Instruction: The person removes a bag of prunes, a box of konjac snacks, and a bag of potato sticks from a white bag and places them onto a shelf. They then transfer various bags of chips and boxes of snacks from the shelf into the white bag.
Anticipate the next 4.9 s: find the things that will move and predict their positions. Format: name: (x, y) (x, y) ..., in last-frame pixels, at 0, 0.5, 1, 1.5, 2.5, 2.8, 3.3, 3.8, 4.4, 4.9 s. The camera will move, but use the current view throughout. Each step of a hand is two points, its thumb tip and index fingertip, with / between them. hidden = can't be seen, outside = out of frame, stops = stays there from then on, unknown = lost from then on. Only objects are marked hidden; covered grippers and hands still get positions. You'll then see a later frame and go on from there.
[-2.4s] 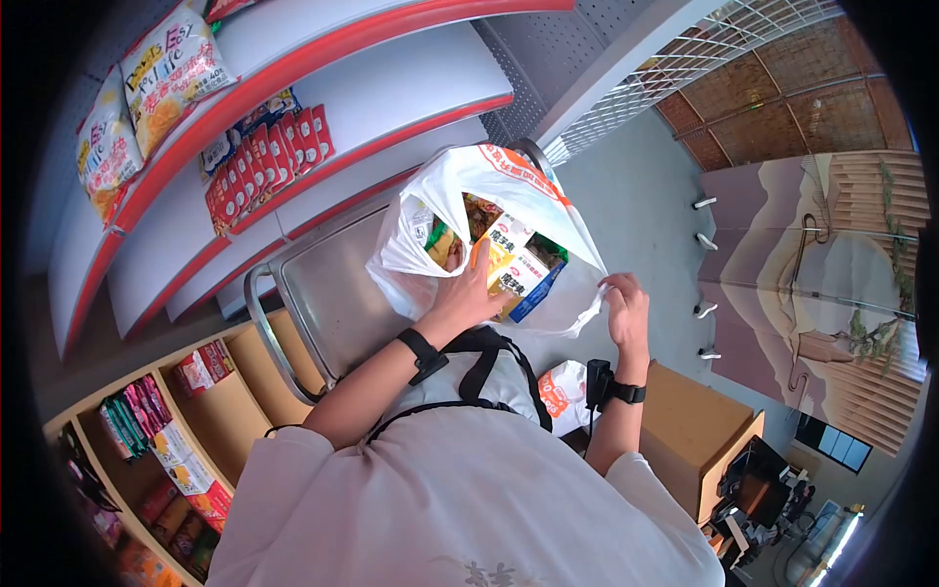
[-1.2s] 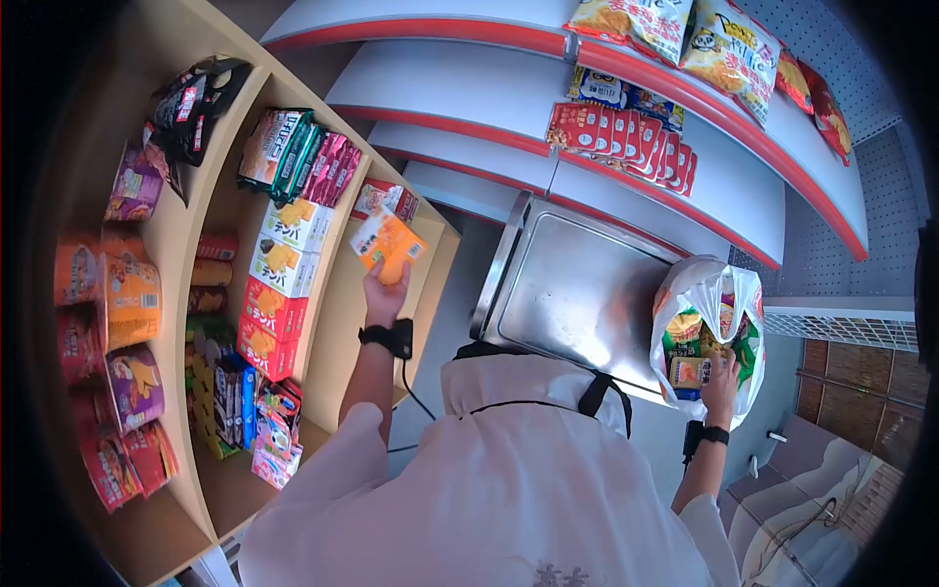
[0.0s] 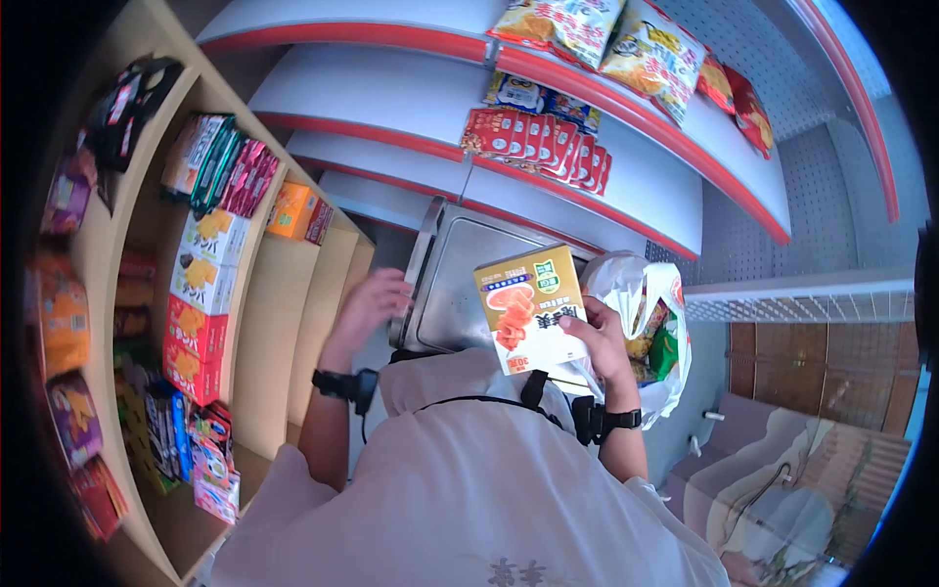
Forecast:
gold and white konjac snack box: (533, 310) (453, 289) (428, 287) (341, 265) (286, 205) (287, 204) (295, 202) stops
pink and blue snack box: hidden hidden hidden hidden (614, 389) (607, 388) (616, 380) (512, 307) (291, 230) (285, 192)
left hand: (380, 278)/(398, 273) (439, 341)/(426, 288) (357, 305)/(341, 273) (337, 299)/(340, 286) (278, 225)/(276, 215) (271, 216)/(273, 213) (266, 214)/(277, 218) (462, 280)/(493, 300) (292, 240)/(279, 231) (286, 194)/(273, 204)
right hand: (561, 321)/(563, 307) (500, 334)/(500, 253) (463, 307)/(463, 255) (440, 307)/(444, 278) (635, 382)/(633, 376) (630, 382)/(638, 370) (632, 395)/(638, 384) (544, 337)/(545, 308) (513, 325)/(513, 311) (550, 358)/(553, 347)

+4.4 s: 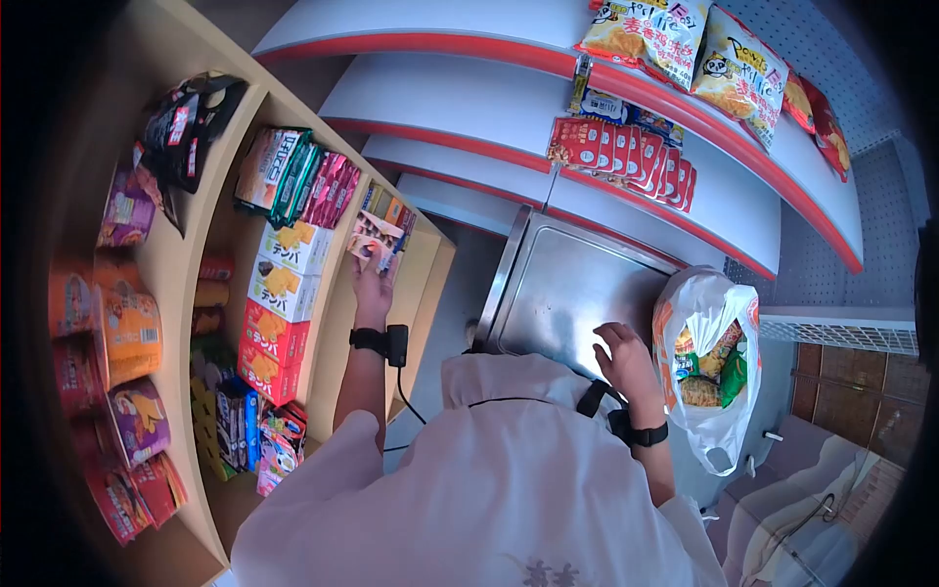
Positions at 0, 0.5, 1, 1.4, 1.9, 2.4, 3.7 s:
pink and blue snack box: (376, 239) (367, 202) (370, 199) (371, 198) (370, 199) (365, 210) (365, 210)
green chip bag: (685, 357) (685, 357) (685, 357) (685, 357) (685, 357) (680, 334) (529, 321)
green chip bag: (732, 376) (732, 376) (732, 376) (732, 376) (732, 376) (732, 376) (740, 357)
left hand: (378, 250)/(364, 241) (370, 205)/(355, 212) (360, 205)/(352, 209) (367, 202)/(361, 217) (371, 210)/(363, 212) (687, 381)/(698, 370) (535, 360)/(528, 327)
right hand: (600, 349)/(601, 334) (631, 380)/(635, 369) (634, 394)/(638, 384) (636, 400)/(642, 392) (699, 401)/(704, 398) (667, 369)/(696, 351) (755, 356)/(774, 348)

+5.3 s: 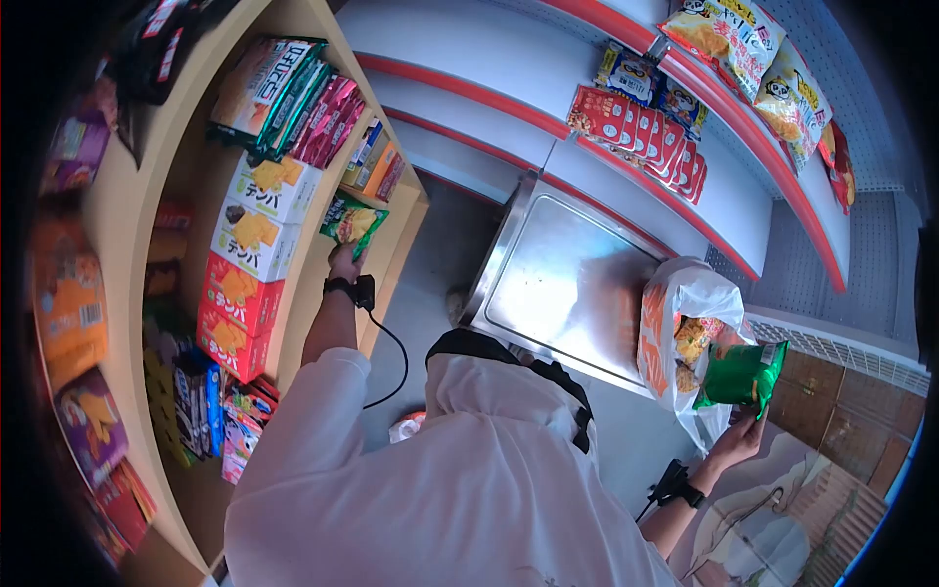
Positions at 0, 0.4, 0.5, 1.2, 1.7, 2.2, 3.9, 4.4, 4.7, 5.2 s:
white plastic shopping bag: (690, 340) (690, 340) (690, 340) (690, 340) (690, 340) (690, 340) (736, 326) (711, 326) (709, 335) (702, 339)
green chip bag: (352, 223) (392, 264) (412, 272) (658, 230) (639, 194) (649, 201) outside outside stops
green chip bag: (742, 376) (715, 327) (711, 330) (748, 334) (755, 320) (874, 252) (839, 198) stops
purple and yellow snack bag: (676, 373) (676, 373) (676, 373) (676, 373) (676, 373) (676, 373) (676, 373) (679, 352) (676, 336) (709, 349)
left hand: (357, 243)/(352, 237) (400, 308)/(395, 294) (425, 322)/(416, 303) (635, 301)/(637, 253) (613, 242)/(616, 202) (626, 256)/(627, 213) outside (732, 319)/(735, 305) (707, 359)/(709, 340) (718, 365)/(726, 320)
right hand: (755, 411)/(761, 398) (755, 361)/(749, 353) (751, 357)/(748, 344) (772, 366)/(777, 374) (803, 330)/(816, 311) (886, 314)/(889, 311) (745, 404)/(751, 398) (697, 353)/(709, 343) (690, 335)/(715, 335) (717, 371)/(731, 357)

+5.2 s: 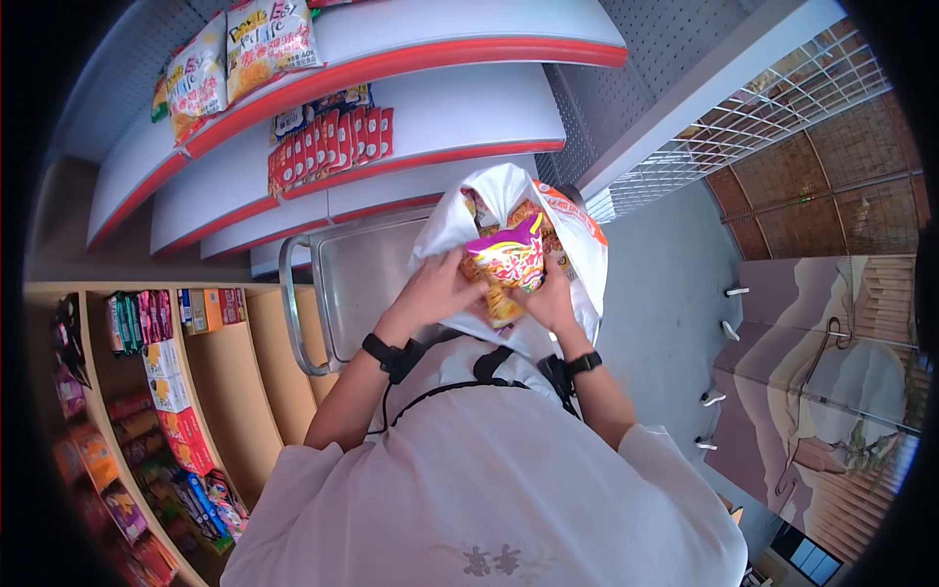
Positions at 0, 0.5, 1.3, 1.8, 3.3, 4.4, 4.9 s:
purple and yellow snack bag: (506, 267) (336, 274) (131, 195) (127, 130) (150, 120) stops
orange potato stick bag: (513, 261) (501, 268) (506, 262) (514, 278) (325, 161) (332, 203) outside
left hand: (477, 289)/(456, 234) (354, 321)/(342, 274) (124, 229)/(128, 211) (119, 142)/(123, 140) (270, 274)/(246, 185) (241, 260)/(234, 215) (242, 268)/(241, 245)
right hand: (511, 288)/(533, 258) (500, 269)/(511, 259) (492, 292)/(523, 271) (504, 314)/(534, 305) (293, 220)/(328, 177) (346, 209)/(321, 140) outside

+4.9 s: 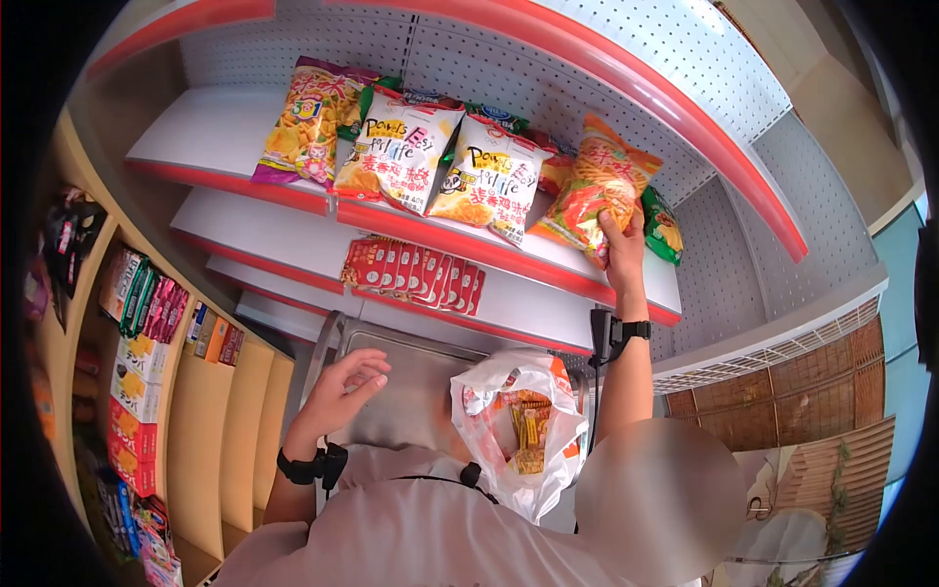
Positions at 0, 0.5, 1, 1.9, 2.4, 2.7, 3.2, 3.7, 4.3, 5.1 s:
orange potato stick bag: (599, 191) (573, 209) stops
orange potato stick bag: hidden hidden (515, 407) (520, 418) (543, 406) (657, 292) (641, 232) (635, 239) stops
white panda snack bag: hidden hidden hidden hidden hidden hidden hidden (485, 413) (495, 421) (551, 362)
left hand: (381, 382)/(382, 357) (403, 391)/(405, 370) (434, 417)/(434, 397) (475, 446)/(472, 429) (527, 434)/(524, 387) (510, 410)/(508, 353) (436, 402)/(429, 369) (452, 423)/(450, 408) (466, 425)/(463, 411) (441, 408)/(445, 372)
right hand: (607, 213)/(616, 201) (640, 271)/(645, 264) (509, 416)/(511, 415) (525, 419)/(530, 425) (542, 441)/(553, 422) (653, 328)/(665, 301) (659, 254)/(655, 244) (501, 402)/(504, 402) (516, 431)/(512, 426) (569, 390)/(590, 358)

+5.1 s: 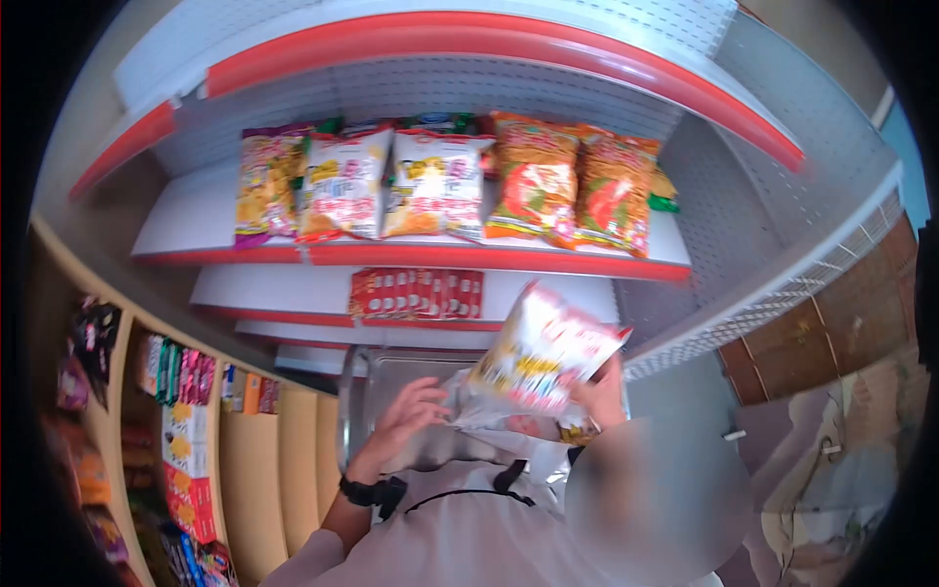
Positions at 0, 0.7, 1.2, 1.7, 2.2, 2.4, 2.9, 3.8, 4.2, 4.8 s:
white plastic shopping bag: (525, 426) (525, 426) (525, 426) (525, 426) (554, 409) (552, 406) (546, 408) (540, 421) (540, 421) (560, 411)
white panda snack bag: (546, 351) (679, 209) (663, 211) stops
white panda snack bag: (479, 398) (479, 398) (479, 398) (479, 398) (479, 398) (479, 398) (481, 412) (446, 421) (389, 337) (414, 104)
left hand: (432, 418)/(435, 382) (432, 422)/(433, 401) (438, 425)/(440, 406) (449, 426)/(453, 414) (481, 402)/(477, 377) (499, 414)/(501, 400) (486, 434)/(466, 402) (378, 435)/(401, 406) (357, 367)/(347, 322) (402, 80)/(394, 82)
right hand: (562, 377)/(583, 338) (705, 209)/(695, 207) (693, 211)/(690, 209) (563, 410)/(563, 399) (585, 393)/(598, 377) (578, 411)/(586, 402) (573, 459)/(575, 436) (463, 430)/(479, 384) (497, 425)/(484, 393) (544, 446)/(545, 436)

